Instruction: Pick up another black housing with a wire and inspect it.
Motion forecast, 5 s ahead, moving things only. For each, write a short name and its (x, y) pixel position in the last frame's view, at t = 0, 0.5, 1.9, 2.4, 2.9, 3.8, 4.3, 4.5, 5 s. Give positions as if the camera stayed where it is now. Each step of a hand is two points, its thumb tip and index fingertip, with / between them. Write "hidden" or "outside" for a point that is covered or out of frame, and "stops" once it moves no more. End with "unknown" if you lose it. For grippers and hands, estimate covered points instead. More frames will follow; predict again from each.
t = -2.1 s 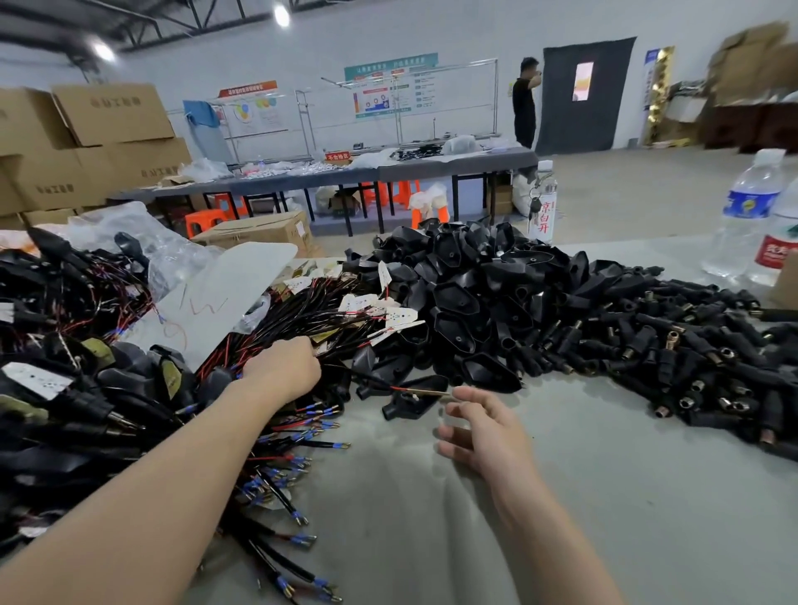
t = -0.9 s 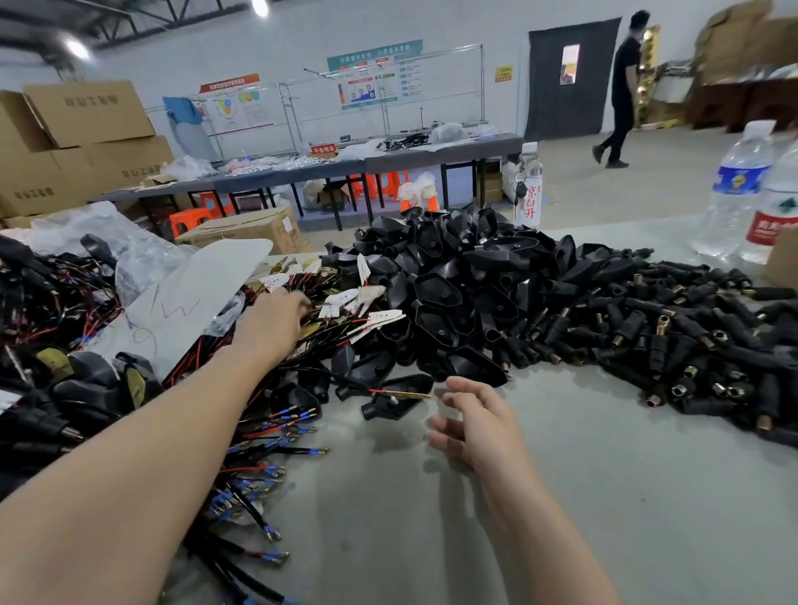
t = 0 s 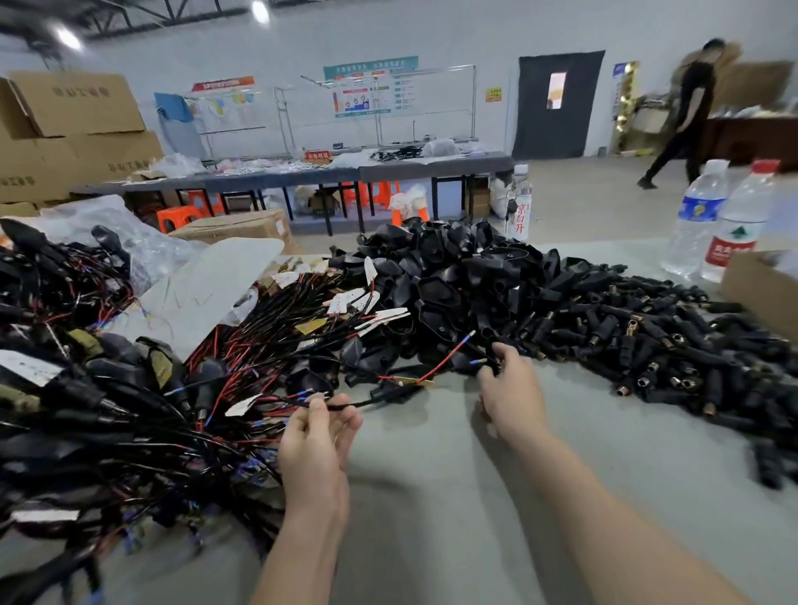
black-sleeved wire with LED board: (343, 405) (365, 407) (410, 419) (410, 415) (398, 409) (419, 416) (442, 428) (449, 426) (444, 418)
black teardrop-shaped housing: (475, 361) (495, 369) (554, 422) (546, 420) (535, 421) (548, 430) (547, 431) (537, 428) (494, 419)
left hand: (316, 397)/(331, 400) (331, 392)/(344, 400) (376, 395)/(385, 393) (378, 395)/(387, 399) (365, 390)/(373, 395) (383, 395)/(391, 403) (406, 400)/(415, 408) (411, 403)/(421, 406) (423, 406)/(436, 404)
right hand: (487, 365)/(492, 344) (511, 377)/(516, 381) (538, 431)/(538, 411) (539, 422)/(531, 406) (534, 416)/(524, 406) (552, 407)/(539, 401) (553, 412)/(539, 413) (538, 417)/(525, 413) (523, 417)/(506, 412)

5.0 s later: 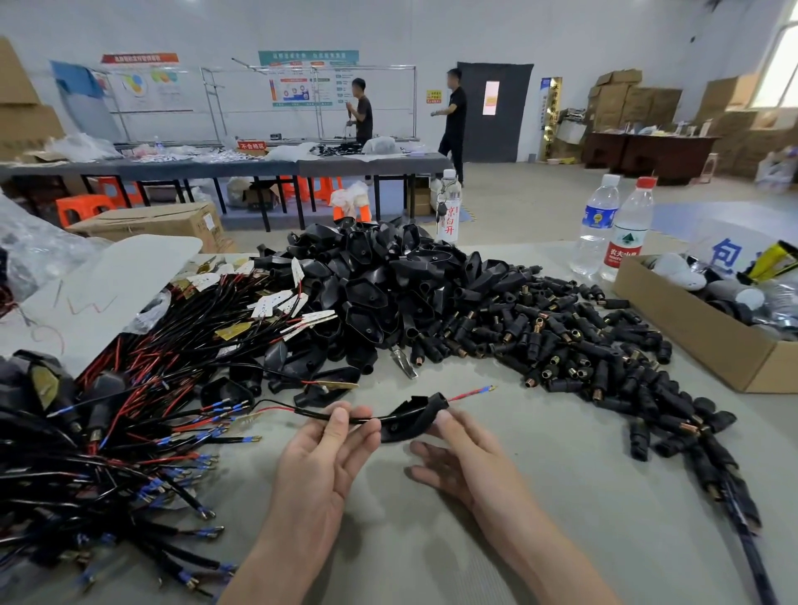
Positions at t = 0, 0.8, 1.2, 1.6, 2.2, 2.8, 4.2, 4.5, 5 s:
black-sleeved wire with LED board: (362, 420) (416, 428) (457, 414) (489, 408) (492, 405) (523, 402) (437, 402) (422, 422) (418, 437)
black teardrop-shaped housing: (410, 418) (395, 443) (385, 429) (380, 426) (387, 428) (389, 433) (300, 434) (297, 468) (269, 476)
left hand: (341, 410)/(354, 407) (410, 456)/(393, 416) (379, 430)/(387, 428) (371, 426)/(374, 428) (368, 427)/(386, 422) (364, 426)/(384, 436) (268, 419)/(283, 409) (354, 430)/(354, 407) (401, 443)/(410, 433)
right hand: (437, 414)/(422, 410) (454, 408)/(436, 411) (501, 394)/(483, 394) (545, 389)/(526, 381) (438, 420)/(437, 406) (476, 402)/(470, 393) (547, 392)/(506, 384) (508, 387)/(488, 379) (487, 388)/(441, 387)

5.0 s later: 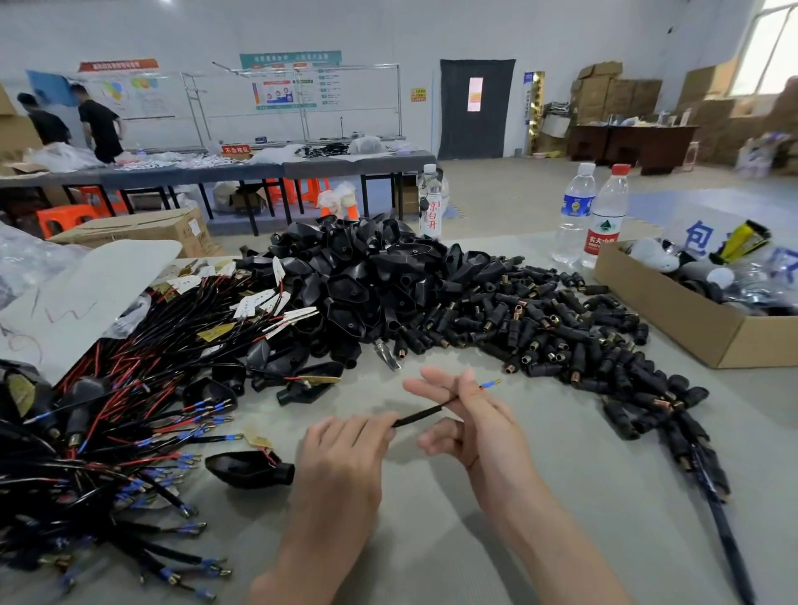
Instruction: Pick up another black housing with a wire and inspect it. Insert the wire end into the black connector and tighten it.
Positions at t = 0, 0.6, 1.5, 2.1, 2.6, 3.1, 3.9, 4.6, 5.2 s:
black-sleeved wire with LED board: (397, 424) (321, 475) (302, 499) (296, 498) (300, 499) (291, 502) (361, 475) (354, 497) (355, 492)
black teardrop-shaped housing: (248, 469) (237, 487) (226, 485) (215, 486) (215, 487) (208, 490) (236, 519) (233, 518) (222, 528)
black cylindrical connector with threaded metal tip: hidden hidden (506, 411) (472, 389) (470, 390) (416, 418) (432, 411) (431, 414) (423, 418)
left hand: (380, 431)/(390, 422) (429, 451)/(445, 430) (407, 439)/(404, 452) (389, 433)/(389, 440) (399, 438)/(395, 446) (378, 422)/(383, 434) (380, 418)/(389, 433) (362, 408)/(366, 396) (362, 410)/(360, 405)
right hand: (462, 372)/(418, 375) (454, 382)/(409, 395) (509, 400)/(510, 377) (479, 384)/(473, 372) (477, 384)/(478, 371) (425, 408)/(423, 390) (448, 396)/(426, 391) (441, 406)/(421, 399) (436, 408)/(415, 402)

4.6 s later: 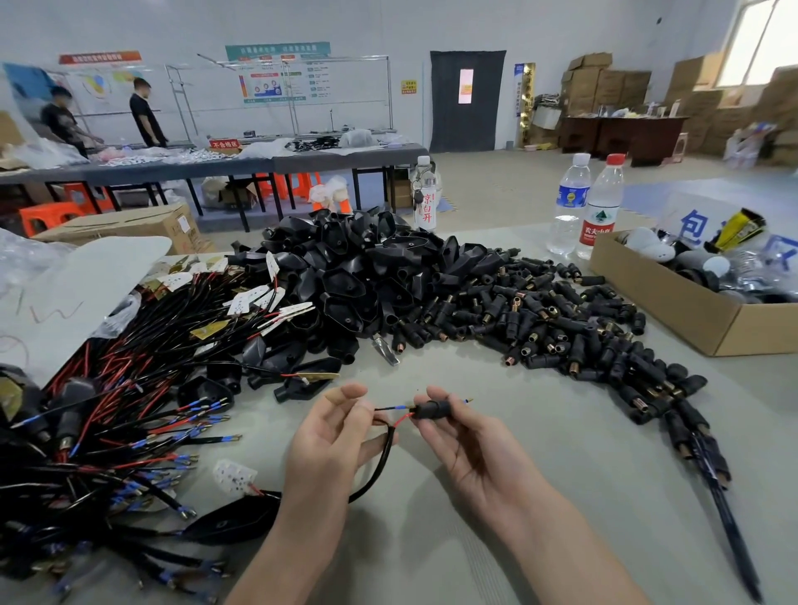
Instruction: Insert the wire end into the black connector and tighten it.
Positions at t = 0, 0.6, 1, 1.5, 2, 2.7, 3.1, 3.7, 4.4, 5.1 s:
black-sleeved wire with LED board: (355, 495) (357, 490) (287, 513) (286, 518) (283, 511) (277, 513) (280, 507) (324, 475) (374, 445) (379, 432)
black teardrop-shaped housing: (232, 520) (221, 531) (221, 531) (210, 530) (212, 531) (208, 531) (204, 530) (220, 522) (245, 502) (255, 494)
black cylindrical connector with threaded metal tip: (431, 409) (424, 413) (421, 412) (404, 417) (410, 412) (406, 409) (410, 407) (405, 422) (425, 408) (435, 406)
left hand: (362, 405)/(365, 393) (362, 406)/(360, 402) (366, 411)/(376, 403) (373, 410)/(386, 397) (382, 414)/(384, 421) (374, 415)/(381, 419) (394, 428)/(391, 411) (399, 442)/(396, 432) (398, 438)/(394, 419) (389, 431)/(386, 435)
right hand: (442, 400)/(421, 394) (436, 403)/(415, 397) (437, 402)/(416, 397) (421, 401)/(403, 398) (427, 399)/(406, 397) (430, 394)/(406, 389) (437, 389)/(411, 381) (463, 375)/(441, 368) (447, 386)/(423, 386) (453, 388)/(434, 390)

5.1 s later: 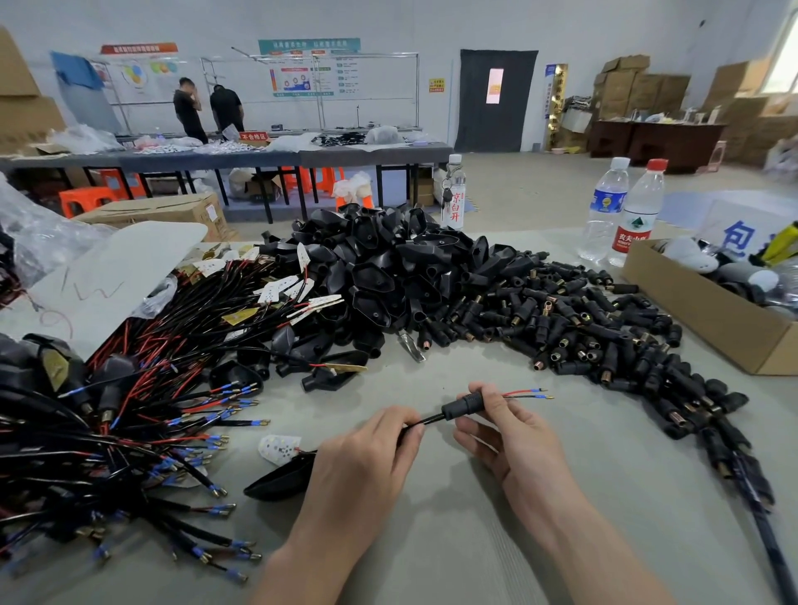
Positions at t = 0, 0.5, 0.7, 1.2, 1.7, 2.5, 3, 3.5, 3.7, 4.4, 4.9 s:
black-sleeved wire with LED board: (409, 427) (408, 428) (407, 428) (414, 424) (429, 427) (475, 406) (484, 403) (477, 394) (483, 394) (498, 392) (488, 398)
black teardrop-shaped housing: (287, 478) (286, 478) (286, 478) (303, 466) (311, 462) (376, 453) (385, 448) stops
black cylindrical connector with threaded metal tip: (464, 405) (460, 409) (458, 410) (463, 405) (435, 423) (428, 427) (446, 418) (438, 415) (438, 414) (449, 410) (447, 418)
left hand: (419, 427)/(416, 430) (419, 429)/(413, 432) (419, 430)/(413, 434) (418, 428)/(414, 423) (432, 439)/(427, 411) (422, 437)/(421, 434) (407, 447)/(406, 424) (405, 440)/(398, 425) (410, 444)/(406, 427) (414, 444)/(411, 423) (405, 444)/(407, 417)
right hand: (483, 389)/(464, 389) (478, 387)/(461, 403) (477, 388)/(460, 406) (485, 385)/(465, 395) (466, 389)/(436, 394) (505, 378)/(482, 378) (503, 377)/(487, 380) (484, 384)/(474, 384) (483, 387)/(476, 387) (517, 377)/(505, 387) (510, 373)/(498, 382)

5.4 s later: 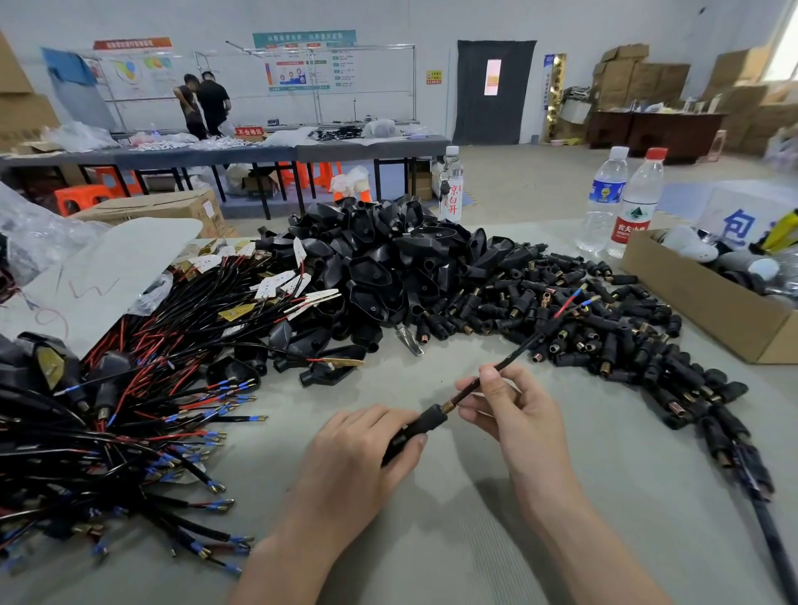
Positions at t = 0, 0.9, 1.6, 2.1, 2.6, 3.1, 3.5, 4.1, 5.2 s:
black cylindrical connector with threaded metal tip: (425, 422) (434, 410) (432, 413) (434, 410) (441, 418) (446, 424) (435, 425) (432, 418) (425, 419)
right hand: (485, 368)/(473, 375) (464, 390)/(457, 388) (448, 406)/(446, 391) (450, 415)/(449, 379) (455, 422)/(447, 382) (458, 426)/(444, 387) (448, 417)/(447, 396) (447, 412)/(451, 400) (446, 396)/(417, 398)

